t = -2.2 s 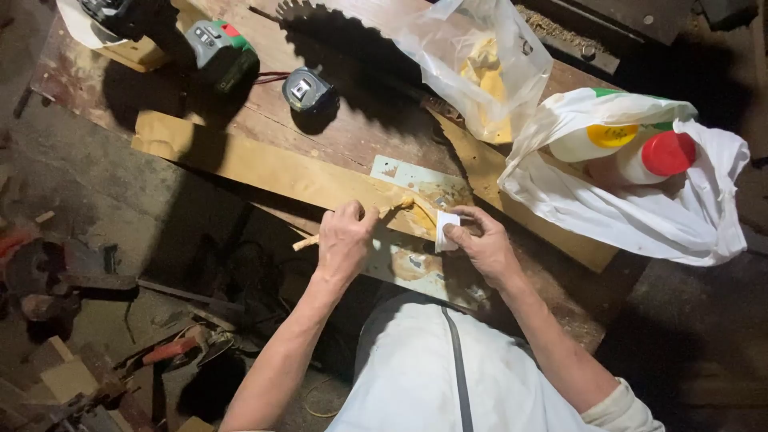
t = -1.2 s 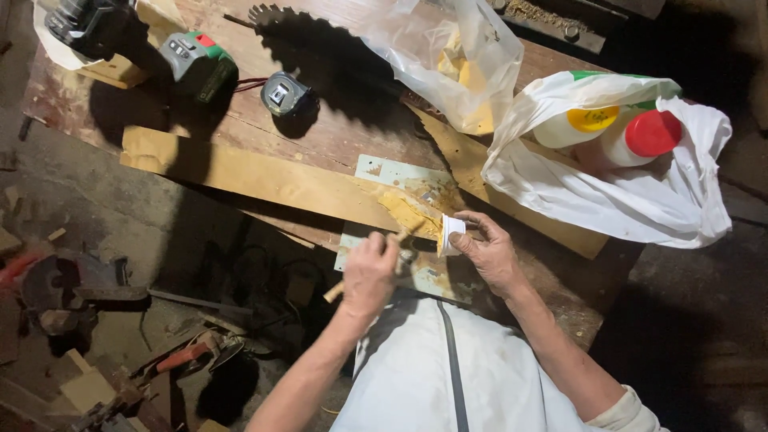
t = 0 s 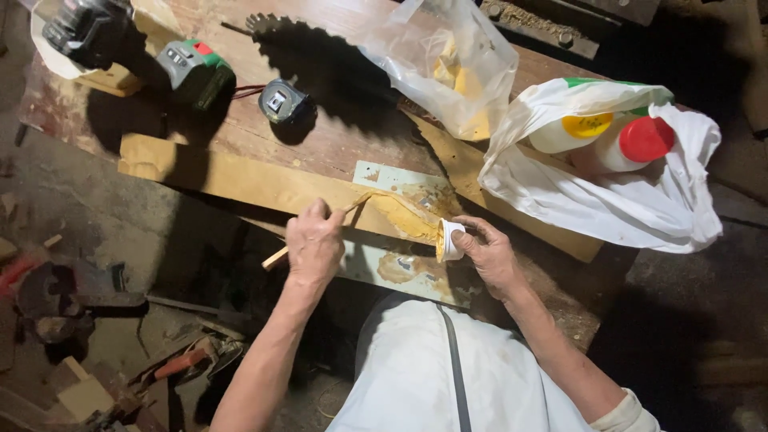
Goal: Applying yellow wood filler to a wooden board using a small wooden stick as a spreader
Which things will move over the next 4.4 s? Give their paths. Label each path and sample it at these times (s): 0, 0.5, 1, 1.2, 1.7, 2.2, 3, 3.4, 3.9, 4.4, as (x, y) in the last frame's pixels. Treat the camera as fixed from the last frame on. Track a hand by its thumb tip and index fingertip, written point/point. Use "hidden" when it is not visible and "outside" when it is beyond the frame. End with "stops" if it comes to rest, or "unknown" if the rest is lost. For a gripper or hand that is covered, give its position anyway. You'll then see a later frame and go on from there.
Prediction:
thin wooden stick: (317, 230) (343, 236) (318, 225) (305, 230) (330, 224) (374, 259) (387, 276) (388, 278) (403, 267) (361, 269)
small white cup of yellow filler: (451, 241) (447, 239) (444, 239) (448, 238) (449, 237) (457, 241) (473, 247) (486, 251) stops
left hand: (331, 226)/(337, 223) (354, 230)/(372, 220) (333, 221)/(337, 219) (321, 222)/(327, 221) (350, 222)/(357, 212) (389, 254)/(398, 242) (399, 277)/(412, 265) (392, 278)/(404, 267) (420, 264)/(422, 257) (378, 260)/(379, 252)
right hand: (454, 229)/(457, 219) (450, 228)/(452, 218) (447, 228)/(449, 216) (451, 227)/(453, 215) (450, 226)/(452, 215) (457, 230)/(459, 218) (478, 240)/(479, 224) (490, 245)/(490, 230) (491, 243)/(490, 228) (483, 245)/(482, 228)

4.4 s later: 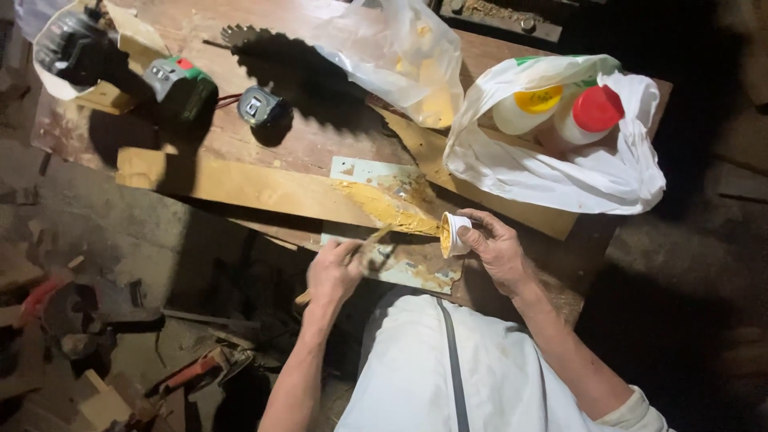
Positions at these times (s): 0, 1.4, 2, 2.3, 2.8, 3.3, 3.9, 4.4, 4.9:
thin wooden stick: (346, 263) (327, 258) (349, 250) (355, 265) (355, 258) (348, 230) (362, 241) (388, 259) (387, 264)
small white cup of yellow filler: (456, 235) (441, 229) (429, 239) (424, 239) (439, 226) (455, 245) (473, 248) (477, 251) (481, 252)
left hand: (361, 253)/(362, 245) (337, 257)/(347, 241) (372, 247)/(383, 238) (375, 258)/(384, 256) (367, 254)/(373, 243) (365, 230)/(372, 217) (388, 239)/(394, 229) (402, 258)/(414, 245) (400, 268)/(413, 247)
right hand: (455, 228)/(457, 214) (450, 219)/(447, 207) (434, 219)/(425, 213) (427, 219)/(419, 211) (448, 213)/(443, 204) (462, 234)/(460, 225) (485, 242)/(481, 228) (493, 245)/(488, 232) (496, 246)/(492, 233)

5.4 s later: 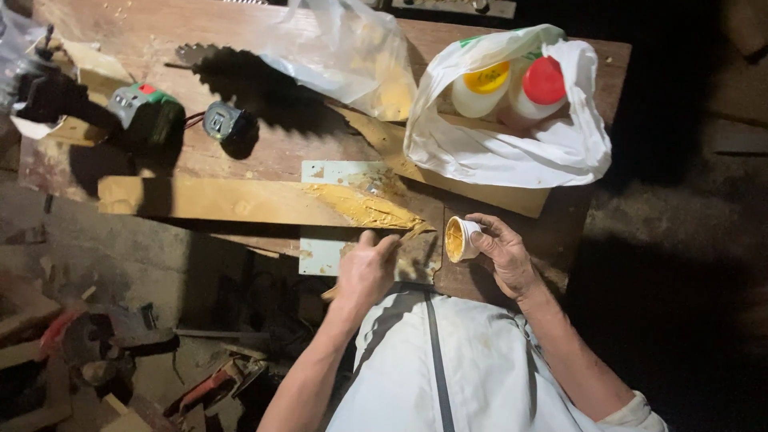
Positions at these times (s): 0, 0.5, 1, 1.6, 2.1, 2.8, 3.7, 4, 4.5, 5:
thin wooden stick: (374, 259) (337, 267) (346, 251) (338, 262) (331, 269) (342, 274) (310, 231) (337, 239) (353, 238) (309, 238)
small white cup of yellow filler: (463, 239) (450, 239) (431, 235) (426, 237) (421, 236) (406, 240) (424, 229) stops
left hand: (392, 254)/(400, 244) (354, 258)/(361, 245) (374, 241)/(383, 239) (359, 248)/(364, 253) (351, 254)/(358, 256) (358, 262)/(360, 267) (321, 230)/(329, 219) (350, 235)/(358, 225) (372, 233)/(374, 224) (321, 235)/(333, 225)
right hand: (475, 231)/(472, 217) (461, 231)/(456, 217) (443, 213)/(428, 208) (442, 219)/(427, 212) (439, 218)/(426, 211) (415, 221)/(403, 215) (438, 213)/(426, 207) stops

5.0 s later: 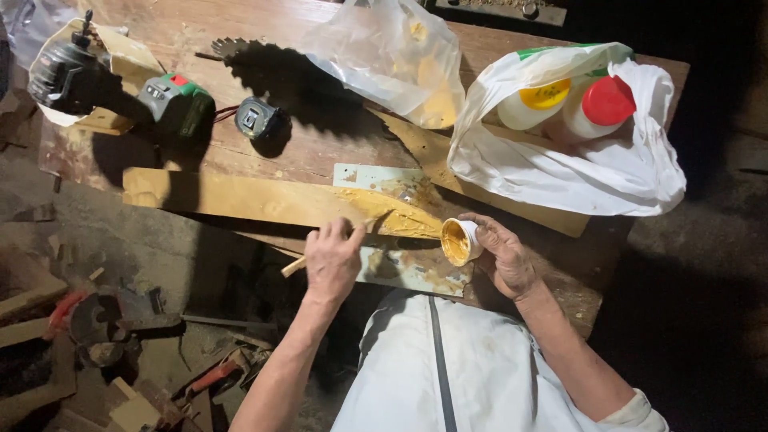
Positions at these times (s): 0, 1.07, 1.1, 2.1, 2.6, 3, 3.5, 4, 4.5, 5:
thin wooden stick: (336, 242) (316, 234) (310, 234) (371, 285) (366, 273) (359, 270) (365, 272) (372, 256) (290, 226) (291, 224)
small white cup of yellow filler: (461, 241) (457, 241) (453, 241) (436, 241) (437, 233) (434, 234) (432, 232) (444, 220) (448, 231) (452, 234)
left hand: (348, 239)/(361, 230) (321, 227)/(329, 225) (322, 224)/(331, 220) (396, 274)/(397, 277) (384, 261)/(391, 256) (375, 254)/(383, 256) (382, 259)/(390, 258) (379, 254)/(383, 247) (305, 214)/(310, 213) (303, 222)/(315, 213)
right hand: (478, 225)/(463, 217) (474, 226)/(457, 215) (472, 226)/(455, 214) (451, 225)/(436, 211) (459, 221)/(442, 204) (456, 220)/(438, 203) (454, 215)/(433, 200) (466, 203)/(445, 191) (471, 213)/(451, 201) (477, 217)/(456, 205)

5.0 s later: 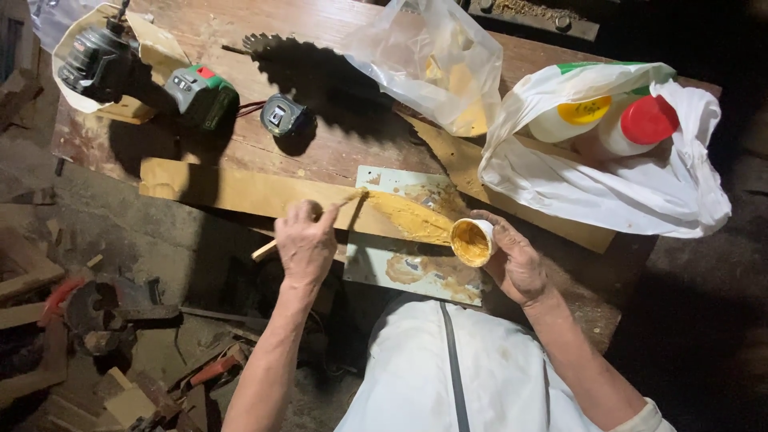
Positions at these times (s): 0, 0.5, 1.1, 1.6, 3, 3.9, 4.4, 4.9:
thin wooden stick: (310, 223) (327, 237) (345, 238) (358, 235) (368, 263) (358, 277) (412, 278) (419, 292)
small white cup of yellow filler: (473, 241) (474, 242) (477, 241) (479, 240) (489, 247) (495, 246) (483, 256) (477, 252)
left hand: (322, 221)/(334, 213) (337, 235)/(351, 224) (358, 237)/(375, 228) (381, 231)/(384, 229) (373, 259)/(379, 254) (360, 276)/(372, 265) (427, 273)/(445, 266) (430, 284)/(443, 275)
right hand: (499, 226)/(477, 212) (502, 228)/(480, 214) (502, 226)/(481, 211) (503, 224)/(481, 211) (514, 234)/(493, 218) (523, 233)/(498, 217) (508, 240)/(484, 225) (493, 244)/(479, 223)

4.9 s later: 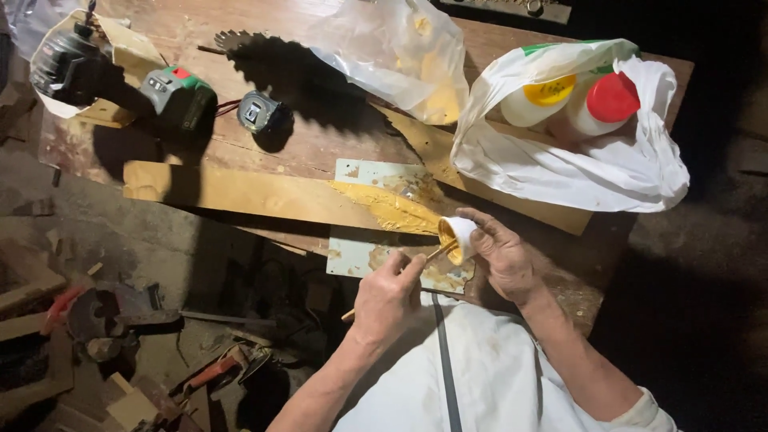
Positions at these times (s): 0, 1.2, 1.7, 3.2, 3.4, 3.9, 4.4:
thin wooden stick: (400, 280) (389, 270) (404, 275) (347, 253) (334, 256) (293, 229) (290, 245)
small white cup of yellow filler: (458, 239) (466, 240) (467, 235) (468, 232) (473, 232) (450, 230) (440, 224)
left hand: (411, 272)/(423, 263) (399, 267)/(416, 261) (414, 272)/(430, 259) (351, 251)/(365, 242) (331, 259)/(347, 248) (294, 227)/(303, 221) (291, 243)/(300, 231)
right hand: (473, 230)/(461, 211) (492, 219)/(467, 210) (489, 225)/(474, 207) (491, 222)/(477, 205) (494, 224)/(483, 206) (473, 220)/(461, 203) (464, 214)/(451, 196)

